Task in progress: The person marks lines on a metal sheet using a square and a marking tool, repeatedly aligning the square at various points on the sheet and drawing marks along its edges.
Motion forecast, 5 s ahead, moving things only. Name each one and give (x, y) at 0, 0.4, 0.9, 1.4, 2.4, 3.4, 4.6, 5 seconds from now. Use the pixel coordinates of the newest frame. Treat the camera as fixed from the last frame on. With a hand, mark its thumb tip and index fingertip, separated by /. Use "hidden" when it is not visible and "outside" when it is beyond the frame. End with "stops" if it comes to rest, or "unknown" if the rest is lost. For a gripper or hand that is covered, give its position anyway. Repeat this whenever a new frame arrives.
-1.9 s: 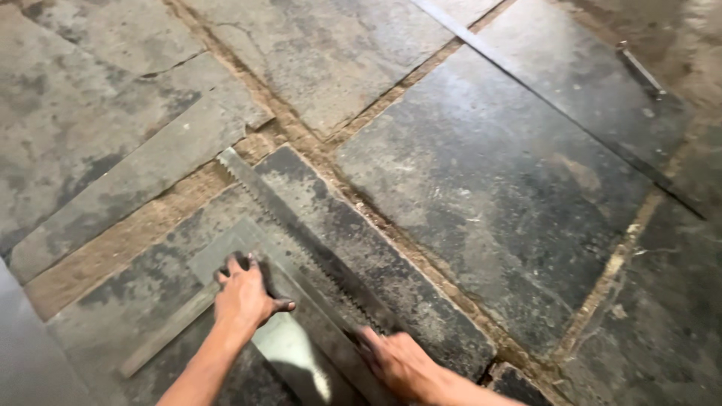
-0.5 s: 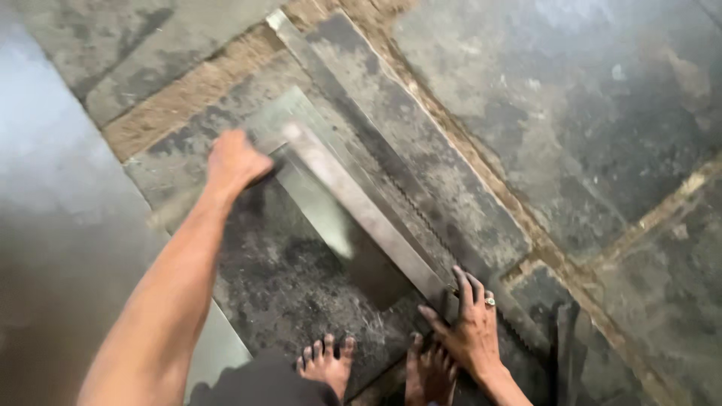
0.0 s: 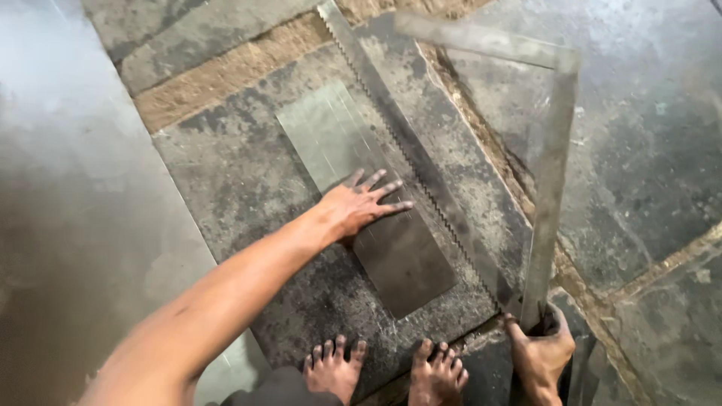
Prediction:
L-shaped steel square: (549, 192) (548, 196) (524, 185) (501, 148) (324, 222) (318, 228) (326, 223) (328, 224)
small rectangular metal sheet: (363, 197) (362, 194) (270, 210) (240, 235) (259, 201) stops
small marking tool: hidden hidden hidden hidden (387, 296) (374, 297) (380, 243) (368, 237)
left hand: (360, 220)/(414, 200) (389, 213)/(418, 194) (362, 185)/(337, 164) (382, 165)/(371, 149) (315, 238)/(310, 213) (307, 251)/(303, 223) (321, 242)/(316, 215) (321, 241)/(317, 215)
right hand: (509, 315)/(531, 305) (500, 322)/(522, 311) (495, 316)/(512, 308) (417, 276)/(464, 245) (380, 298)/(390, 308) (367, 304)/(366, 288) (379, 250)/(380, 238) (371, 244)/(367, 230)

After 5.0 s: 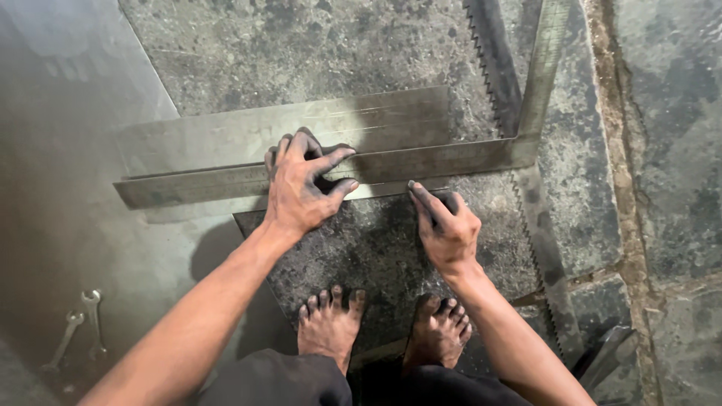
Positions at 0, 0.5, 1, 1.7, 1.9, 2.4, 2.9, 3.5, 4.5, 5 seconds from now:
L-shaped steel square: (363, 168) (360, 172) (356, 169) (351, 161) (342, 103) (353, 92) (349, 88) (339, 96) (332, 92) (225, 269)
small marking tool: (414, 189) (424, 211) (393, 189) (398, 290) (411, 282) (416, 266) (409, 194) (400, 116) (383, 185) hidden
left hand: (353, 190)/(350, 154) (353, 196)/(346, 162) (350, 189)/(345, 155) (349, 170)/(337, 133) (336, 124)/(321, 89) (341, 118)/(327, 78) (343, 120)/(335, 77) (339, 123)/(331, 86) (336, 113)/(322, 69) (211, 287)/(192, 242)
right hand: (417, 197)/(416, 180) (408, 237)/(413, 230) (397, 196)/(395, 181) (391, 309)/(391, 295) (404, 295)/(402, 286) (405, 276)/(403, 267) (404, 203)/(402, 195) (397, 119)/(402, 102) (369, 202)/(383, 174) (354, 249)/(349, 214)

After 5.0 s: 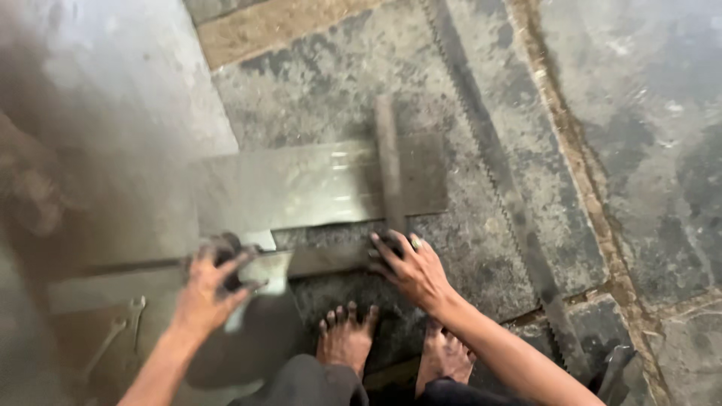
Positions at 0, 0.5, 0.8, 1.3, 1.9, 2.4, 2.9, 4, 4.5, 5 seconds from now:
L-shaped steel square: (276, 267) (283, 240) (282, 237) (275, 245) (265, 252) (273, 242) (265, 245) (291, 238) (291, 234) (287, 242)
small marking tool: hidden hidden hidden hidden (422, 201) (402, 133) hidden hidden hidden (445, 195)
left hand: (260, 288)/(252, 248) (256, 258)/(240, 231) (259, 257)/(242, 230) (255, 263)/(238, 236) (358, 230)/(351, 186) (388, 223)/(382, 168) (344, 245)/(335, 209) (251, 258)/(233, 230) (252, 253)/(234, 226) (406, 214)/(399, 143)
right hand: (380, 267)/(377, 235) (376, 249)/(375, 219) (378, 247)/(376, 216) (378, 256)/(374, 223) (425, 211)/(427, 193) (403, 151)/(406, 125) (385, 245)/(381, 215) (386, 247)/(389, 214) (390, 244)/(393, 211) (441, 207)/(446, 187)

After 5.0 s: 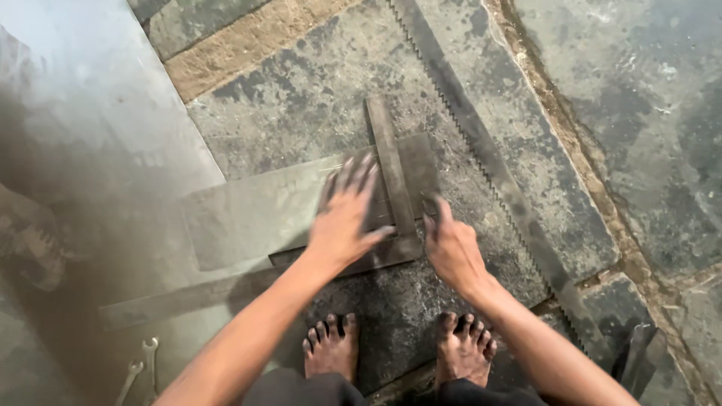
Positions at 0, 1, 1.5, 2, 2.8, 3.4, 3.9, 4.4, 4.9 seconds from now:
L-shaped steel square: (271, 281) (335, 264) (287, 217) (311, 230) (421, 144) (382, 154) (372, 157) (368, 154) (365, 150)
small rectangular metal sheet: (310, 203) (310, 203) (322, 214) (366, 237) (378, 181) stops
small marking tool: (429, 206) (433, 245) hidden hidden (527, 109) (552, 161) (445, 191) (428, 168) (430, 167)
left hand: (390, 233)/(372, 163) (330, 259)/(308, 232) (296, 228)/(278, 210) (306, 246)/(290, 226) (411, 163)/(411, 134) (354, 178)/(349, 150) stops
right hand: (426, 218)/(429, 197) (429, 239)/(418, 237) (434, 188)/(440, 190) (435, 208)/(446, 195) (492, 135)/(516, 107) (551, 179)/(546, 160) (442, 193)/(444, 180) (431, 176)/(429, 162) (432, 171)/(431, 160)

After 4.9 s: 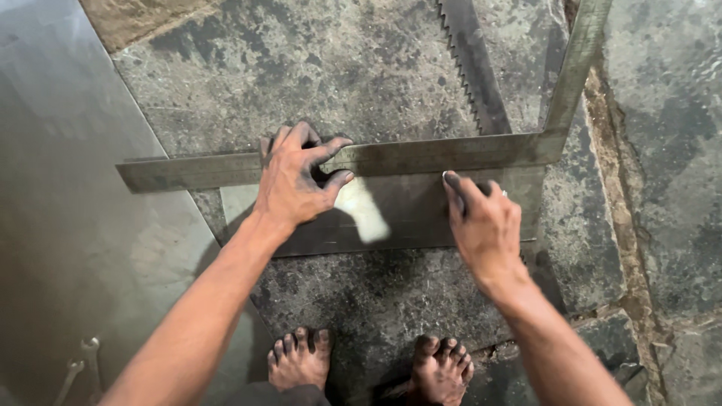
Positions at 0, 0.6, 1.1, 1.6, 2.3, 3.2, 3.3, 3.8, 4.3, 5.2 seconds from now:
L-shaped steel square: (372, 159) (379, 168) (374, 166) (381, 214) (378, 216) (380, 213) (379, 219) (374, 213) (366, 247) (262, 272)
small marking tool: (449, 179) (432, 190) (416, 346) (412, 358) (435, 333) (453, 239) (452, 310) (427, 236) (479, 230) hidden
left hand: (347, 183)/(345, 146) (353, 186)/(348, 150) (344, 196)/(333, 162) (356, 237)/(357, 202) (351, 239)/(350, 205) (353, 236)/(350, 205) (354, 235)/(351, 202) (351, 235)/(349, 205) (343, 267)/(330, 227) (224, 292)/(196, 265)
right hand: (450, 185)/(451, 170) (435, 198)/(435, 184) (407, 381)/(404, 361) (397, 372)/(396, 354) (425, 339)/(423, 331) (441, 262)/(448, 252) (443, 315)/(441, 295) (428, 243)/(430, 230) (454, 278)/(483, 229) (382, 287)/(386, 253)

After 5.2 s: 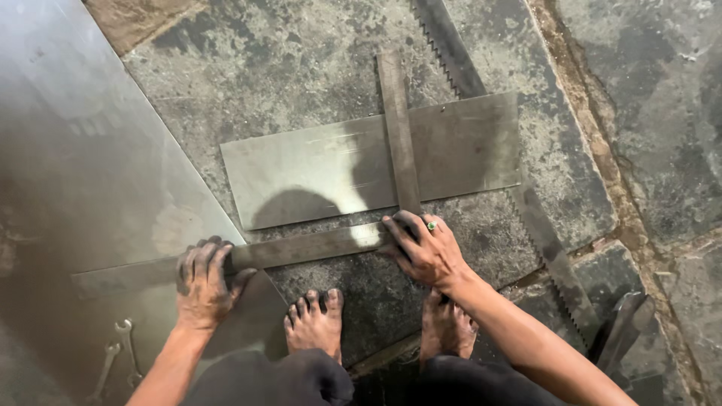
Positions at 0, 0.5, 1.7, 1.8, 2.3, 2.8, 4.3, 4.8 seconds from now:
L-shaped steel square: (282, 251) (287, 252) (269, 253) (269, 254) (274, 259) (295, 252) (286, 262) (292, 234)
small marking tool: hidden hidden (416, 190) (410, 170) (421, 213) hidden (452, 178) (451, 188)
left hand: (250, 271)/(226, 246) (250, 272)/(229, 247) (390, 206)/(391, 138) (380, 194)/(390, 127) (401, 215)/(389, 154) (245, 275)/(227, 249) (416, 222)/(412, 138) (433, 202)/(418, 117)
right hand: (387, 251)/(386, 219) (388, 254)/(384, 219) (420, 214)/(420, 172) (417, 191)/(413, 146) (426, 233)/(422, 201) (399, 253)/(400, 219) (455, 202)/(463, 169) (462, 220)/(449, 173)

